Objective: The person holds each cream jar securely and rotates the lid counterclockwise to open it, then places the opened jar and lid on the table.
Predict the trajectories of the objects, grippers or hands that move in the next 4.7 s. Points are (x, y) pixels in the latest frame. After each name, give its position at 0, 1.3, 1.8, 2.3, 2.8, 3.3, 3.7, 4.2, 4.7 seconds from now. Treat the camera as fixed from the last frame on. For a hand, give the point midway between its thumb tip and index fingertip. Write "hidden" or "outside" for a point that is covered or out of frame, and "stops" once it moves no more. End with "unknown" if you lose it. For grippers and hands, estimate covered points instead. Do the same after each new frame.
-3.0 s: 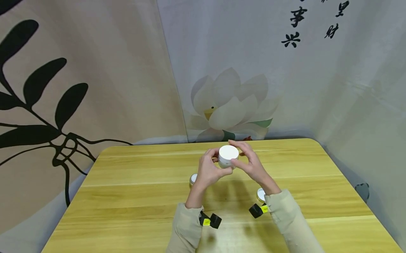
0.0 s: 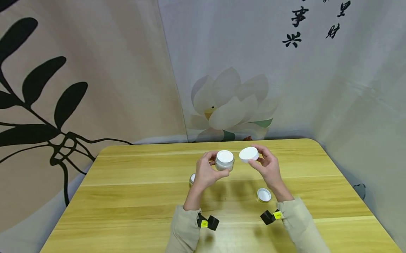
frosted cream jar: (225, 160) (224, 160) (225, 161) (225, 161) (224, 165) (222, 172) (221, 178) (222, 183) (223, 184)
white screw lid: (249, 155) (247, 171) (244, 180) (242, 183) stops
left hand: (221, 161) (221, 162) (222, 162) (221, 163) (221, 166) (219, 174) (219, 180) (219, 185) (219, 186)
right hand: (246, 154) (240, 169) (237, 178) (235, 182) stops

